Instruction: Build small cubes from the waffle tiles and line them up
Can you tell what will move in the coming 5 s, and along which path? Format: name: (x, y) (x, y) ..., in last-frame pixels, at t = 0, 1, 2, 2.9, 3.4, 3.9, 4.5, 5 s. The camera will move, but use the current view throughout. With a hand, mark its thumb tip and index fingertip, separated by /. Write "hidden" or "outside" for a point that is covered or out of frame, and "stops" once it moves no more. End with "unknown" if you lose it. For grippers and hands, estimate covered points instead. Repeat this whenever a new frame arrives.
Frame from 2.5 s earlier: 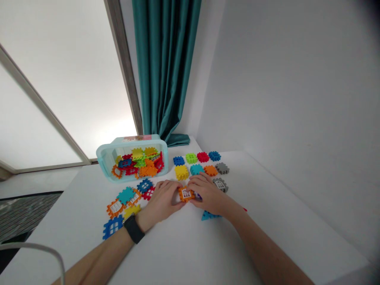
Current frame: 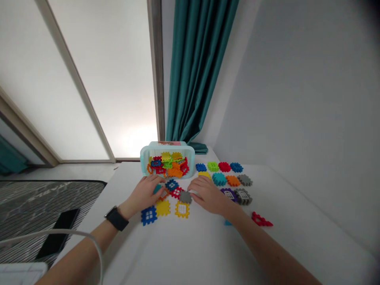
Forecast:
orange tile with white window: (149, 199) (149, 199) (144, 192) (154, 192) (161, 199) (161, 197) (158, 195) (158, 194)
left hand: (164, 188)/(165, 186) (146, 192)/(148, 193) (140, 200)/(144, 189) (148, 201)/(146, 190) (153, 201)/(157, 200) (156, 206)/(157, 191) (152, 202)/(153, 189) (152, 203)/(153, 188)
right hand: (191, 194)/(188, 195) (156, 214)/(152, 202) (157, 213)/(153, 204) (167, 197)/(160, 188) (162, 201)/(159, 201) (162, 198)/(161, 186) (162, 202)/(157, 193) (162, 203)/(157, 195)

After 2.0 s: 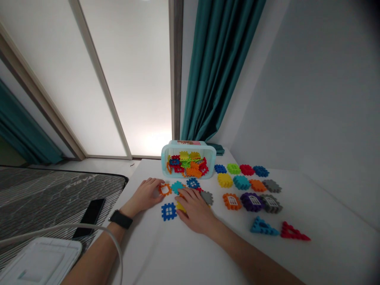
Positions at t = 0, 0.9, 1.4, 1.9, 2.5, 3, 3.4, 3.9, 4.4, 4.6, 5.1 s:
orange tile with white window: (165, 189) (176, 189) (184, 197) (183, 195) (180, 193) (180, 193) (179, 191) (180, 192) stops
left hand: (161, 196)/(165, 186) (171, 198)/(169, 187) (177, 199)/(180, 198) (178, 203)/(180, 189) (174, 200)/(175, 187) (174, 200)/(176, 186) (174, 199)/(175, 185) (175, 200)/(176, 186) (176, 195)/(179, 196) (177, 193)/(178, 194) (176, 191)/(177, 194)
right hand: (178, 210)/(174, 202) (188, 196)/(182, 187) (185, 200)/(182, 199) (184, 196)/(182, 184) (184, 201)/(180, 191) (184, 201)/(179, 193) (185, 202)/(180, 192) (185, 202)/(180, 190) (186, 195)/(181, 194) (183, 192)/(182, 198) (185, 189)/(184, 196)

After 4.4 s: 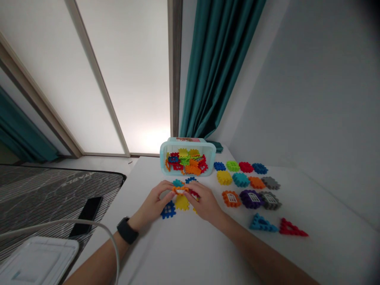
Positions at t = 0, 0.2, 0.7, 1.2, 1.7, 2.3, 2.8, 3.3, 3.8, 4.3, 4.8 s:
orange tile with white window: (180, 191) (180, 190) (181, 190) (180, 193) (185, 193) (217, 191) (232, 193) (232, 197) stops
left hand: (175, 192)/(178, 194) (175, 191)/(177, 191) (175, 188)/(176, 192) (178, 201)/(175, 193) (183, 203)/(181, 190) (211, 199)/(211, 184) (228, 202)/(228, 189) (230, 208)/(229, 188) (230, 208)/(230, 187) (230, 207)/(230, 188) (224, 200)/(221, 188)
right hand: (185, 193)/(180, 192) (182, 190)/(181, 195) (184, 187)/(183, 193) (187, 196)/(179, 192) (189, 201)/(187, 191) (224, 198)/(219, 187) (239, 200)/(235, 195) (239, 203)/(234, 198) (239, 204)/(234, 199) (239, 204)/(235, 199) (237, 200)/(231, 195)

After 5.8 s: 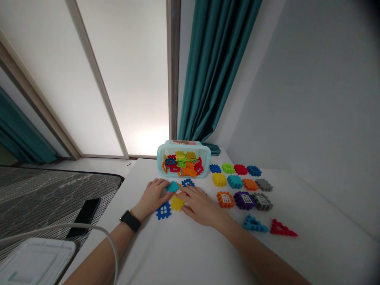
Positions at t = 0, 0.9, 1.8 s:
turquoise square waffle tile: (173, 187) (171, 188) (180, 197)
left hand: (171, 193)/(171, 187) (169, 196)/(170, 186) (174, 206)/(178, 191)

